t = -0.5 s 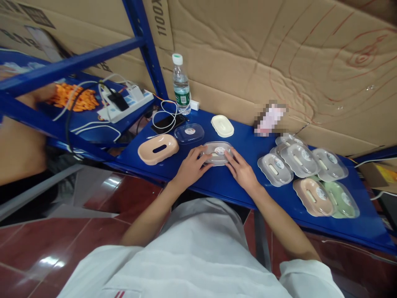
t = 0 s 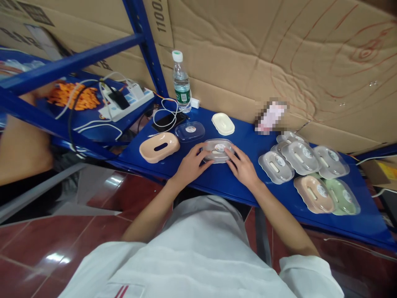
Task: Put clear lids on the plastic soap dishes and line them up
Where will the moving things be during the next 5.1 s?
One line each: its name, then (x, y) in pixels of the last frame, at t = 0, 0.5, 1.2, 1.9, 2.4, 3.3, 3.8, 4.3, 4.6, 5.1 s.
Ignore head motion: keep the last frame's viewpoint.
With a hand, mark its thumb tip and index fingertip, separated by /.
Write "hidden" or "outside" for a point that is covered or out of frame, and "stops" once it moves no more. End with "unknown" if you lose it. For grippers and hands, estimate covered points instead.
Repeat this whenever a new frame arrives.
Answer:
grey soap dish with clear lid: (218, 150) (241, 144) (260, 142) stops
peach slotted soap dish: (159, 147) (159, 147) (159, 147) (222, 139) (223, 142) (219, 146) (219, 146) (218, 148) (213, 148) (214, 154)
clear lid with sticker: (190, 130) (203, 143) (202, 158) (204, 160) (197, 164) (218, 143) (219, 142) (225, 138) (224, 132) (227, 134)
cream soap dish base tray: (223, 123) (223, 123) (222, 138) (224, 148) hidden hidden hidden hidden (218, 159) hidden
left hand: (212, 161)/(211, 154) (205, 156)/(209, 149) (200, 170)/(206, 161) (217, 144)/(223, 142) (194, 176)/(199, 163) (217, 158)/(208, 126) (218, 158)/(216, 134) (215, 162)/(205, 127) (207, 163)/(212, 149) (207, 164)/(210, 153)
right hand: (228, 162)/(224, 150) (244, 155)/(248, 145) (226, 151)/(223, 147) (230, 153)/(230, 138) (229, 154)/(225, 148) (226, 157)/(226, 140) (226, 157)/(226, 142) (231, 149)/(233, 139) (225, 154)/(225, 140) (216, 169)/(215, 160)

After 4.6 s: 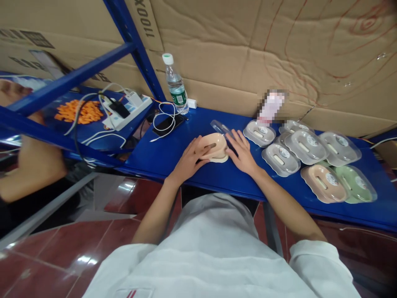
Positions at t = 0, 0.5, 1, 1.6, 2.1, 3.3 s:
peach slotted soap dish: (212, 146) (213, 152) (213, 152) (214, 149) (215, 151) (214, 124)
clear lid with sticker: (221, 129) (225, 130) (225, 129) (228, 138) (216, 147) (214, 122)
left hand: (207, 162)/(211, 147) (208, 163)/(210, 152) (206, 160)/(206, 156) (204, 158)/(205, 146) (205, 158)/(206, 148) (208, 134)/(211, 118)
right hand: (225, 151)/(224, 137) (217, 166)/(216, 158) (228, 147)/(226, 136) (234, 143)/(232, 136) (219, 161)/(214, 152) (244, 140)/(254, 125)

